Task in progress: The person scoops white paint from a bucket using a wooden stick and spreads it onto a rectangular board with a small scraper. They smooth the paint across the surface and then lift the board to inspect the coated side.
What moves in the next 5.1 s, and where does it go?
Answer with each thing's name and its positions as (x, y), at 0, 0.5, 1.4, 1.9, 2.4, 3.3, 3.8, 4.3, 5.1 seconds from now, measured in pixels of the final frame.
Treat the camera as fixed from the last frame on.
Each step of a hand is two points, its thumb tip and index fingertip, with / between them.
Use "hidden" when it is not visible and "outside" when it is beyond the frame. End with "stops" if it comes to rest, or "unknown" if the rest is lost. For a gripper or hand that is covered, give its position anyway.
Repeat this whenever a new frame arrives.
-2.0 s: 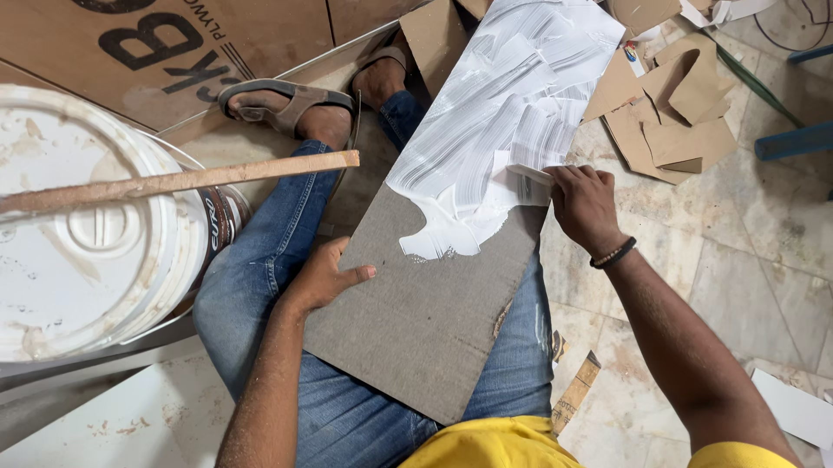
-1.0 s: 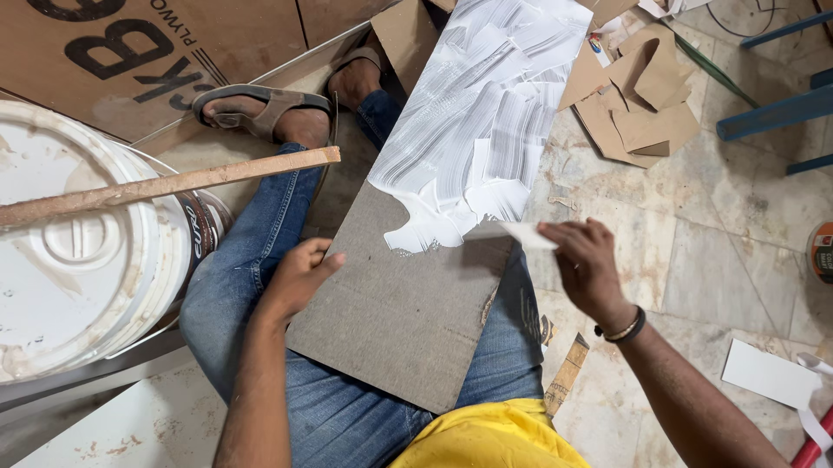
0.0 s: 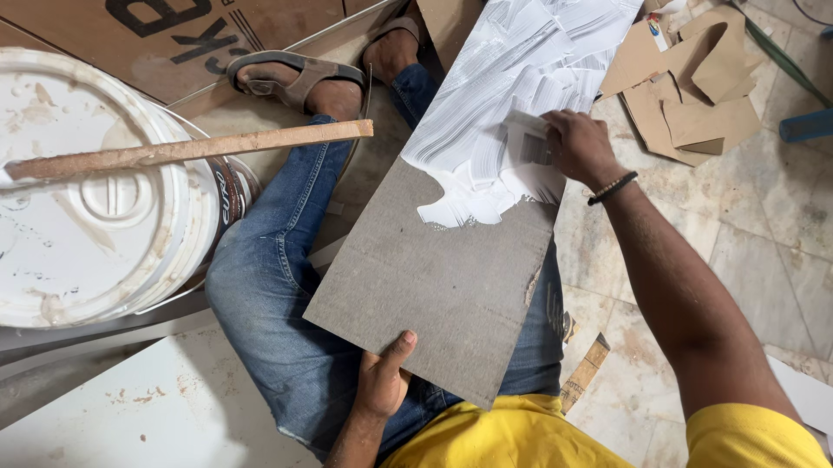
small white scraper card: (527, 124) (521, 197) (583, 216) (547, 155) (528, 216) (569, 258) (481, 150) (379, 165) (461, 304)
left hand: (408, 339)/(412, 319) (408, 339)/(411, 331) (404, 338)/(408, 325) (414, 336)/(416, 348) (422, 341)/(414, 363) (418, 341)/(416, 357) (421, 341)/(414, 362) (423, 339)/(415, 364) (421, 342)/(424, 344)
right hand: (550, 129)/(541, 122) (545, 206)/(532, 193) (611, 232)/(598, 217) (572, 164)/(563, 153) (555, 226)/(549, 212) (583, 266)/(575, 256) (492, 165)/(488, 150) (407, 191)/(396, 167) (495, 332)/(472, 304)

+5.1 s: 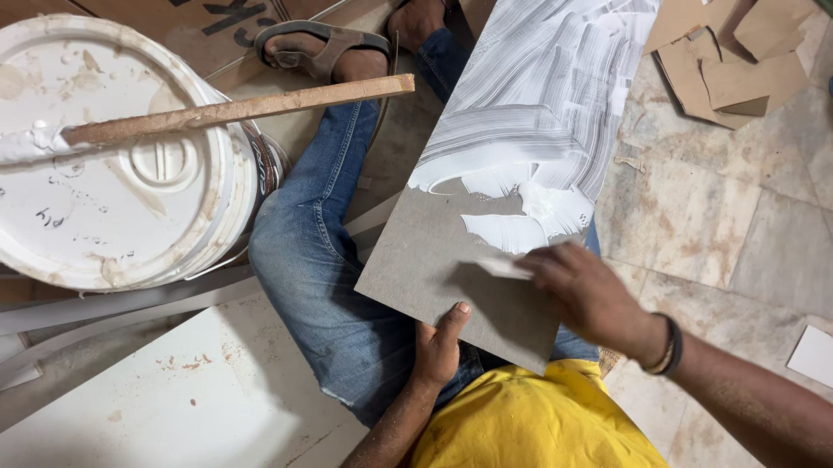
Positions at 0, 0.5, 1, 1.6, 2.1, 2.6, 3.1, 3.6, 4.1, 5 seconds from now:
small white scraper card: (505, 268) (498, 157) (360, 195) (498, 267) (524, 174) (371, 208) (397, 258) (527, 220) (461, 198) (304, 317)
left hand: (464, 308)/(467, 311) (460, 307)/(465, 301) (462, 306)/(466, 290) (463, 313)/(463, 329) (467, 312)/(459, 330) (473, 316)/(477, 301) (466, 320)/(469, 301) (384, 321)/(450, 276) (395, 291)/(447, 259) (451, 277)/(455, 268)
right hand: (540, 294)/(517, 267) (510, 177)/(508, 156) (395, 214)/(379, 192) (523, 294)/(500, 263) (538, 192)/(536, 174) (403, 234)/(392, 208) (425, 288)/(400, 248) (557, 242)/(542, 225) (473, 221)/(465, 190) (362, 325)/(319, 298)

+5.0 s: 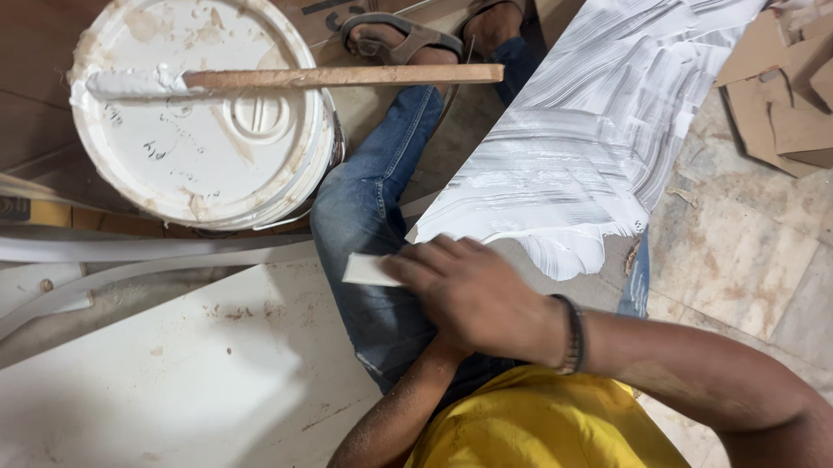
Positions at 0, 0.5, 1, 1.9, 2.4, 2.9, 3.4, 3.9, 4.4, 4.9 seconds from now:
small white scraper card: (372, 270) (573, 278) (469, 193) (482, 203) (451, 246) (548, 176) (506, 308) (559, 333) (596, 178) (581, 283)
left hand: (493, 272)/(495, 265) (469, 274)/(498, 258) (467, 293)/(504, 261) (498, 280)/(511, 274) (482, 276)/(499, 256) (472, 284)/(495, 263) (488, 294)/(504, 276) (465, 265)/(502, 257) (484, 264)/(531, 256) (552, 304)/(540, 264)
right hand: (425, 289)/(390, 255) (589, 306)/(560, 276) (492, 229)/(479, 187) (500, 229)/(474, 195) (487, 281)/(464, 238) (572, 198)/(549, 171) (541, 331)/(512, 295) (592, 355)/(564, 315) (632, 198)/(610, 175) (614, 308)/(591, 276)

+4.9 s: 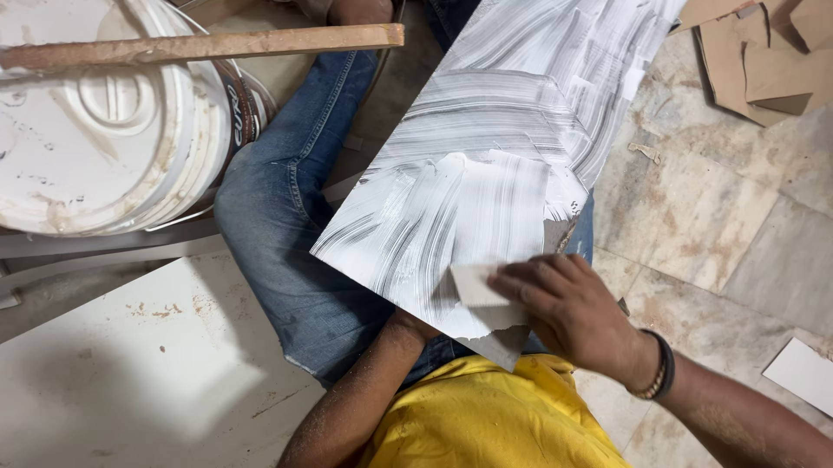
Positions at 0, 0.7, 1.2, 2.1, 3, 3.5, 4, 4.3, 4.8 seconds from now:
small white scraper card: (484, 285) (543, 260) (560, 182) (531, 181) (546, 172) (533, 263) (526, 277) (493, 236) (499, 396)
left hand: (476, 295)/(467, 251) (483, 277)/(476, 234) (487, 277)/(482, 235) (492, 276)/(489, 237) (443, 249)/(484, 227) (416, 227)/(473, 211) (413, 226)/(466, 209) (408, 226)/(461, 210) (492, 254)/(475, 210)
right hand: (519, 310)/(492, 278) (587, 283)/(561, 260) (593, 197)/(574, 181) (563, 196)/(549, 180) (580, 195)/(565, 174) (565, 291)/(552, 267) (568, 298)/(551, 276) (525, 265)/(507, 234) (551, 417)/(517, 386)

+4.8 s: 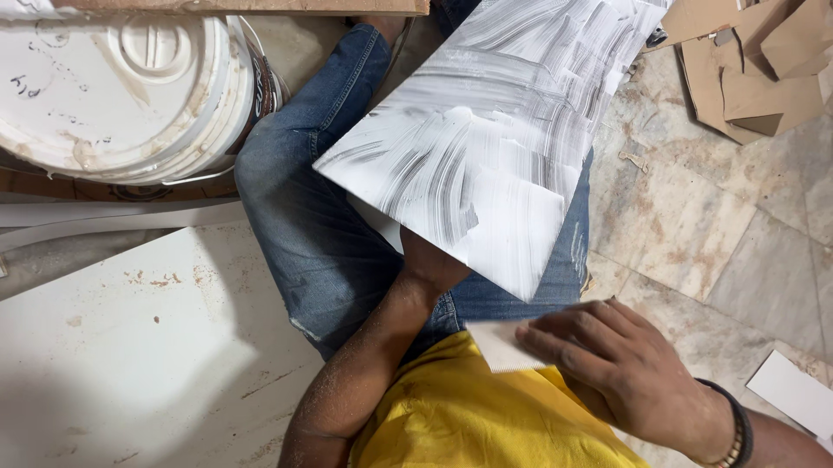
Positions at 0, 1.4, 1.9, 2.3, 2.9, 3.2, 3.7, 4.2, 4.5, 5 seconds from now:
small white scraper card: (505, 346) (455, 110) (464, 86) (317, 167) (376, 190) (387, 78) (428, 57) (473, 81) (451, 229) (519, 144)
left hand: (496, 220)/(479, 180) (450, 229)/(454, 203) (401, 210)/(432, 193) (382, 200)/(416, 184) (390, 203)/(423, 192) (393, 209)/(419, 202) unknown
right hand: (556, 365)/(523, 332) (478, 131)/(462, 106) (490, 104)/(474, 79) (374, 188)/(339, 153) (424, 199)/(399, 175) (412, 103)/(396, 68) (442, 77)/(423, 49) (498, 106)/(478, 85) (500, 252)/(476, 228) (552, 165)/(530, 141)

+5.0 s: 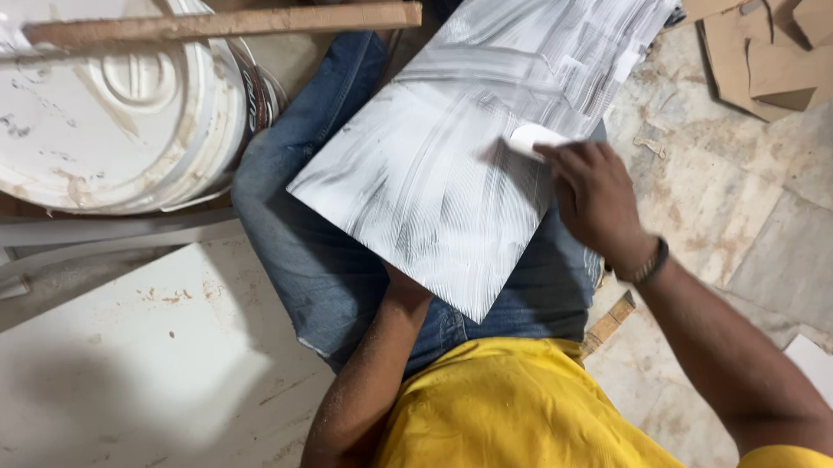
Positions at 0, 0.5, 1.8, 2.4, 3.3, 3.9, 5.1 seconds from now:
small white scraper card: (527, 152) (572, 86) (610, 36) (552, 171) (529, 132) (471, 223) (490, 259)
right hand: (562, 174)/(539, 149) (602, 103)/(585, 85) (647, 48)/(630, 39) (591, 187)/(579, 172) (555, 159)/(540, 132) (514, 248)/(489, 222) (530, 269)/(496, 249)

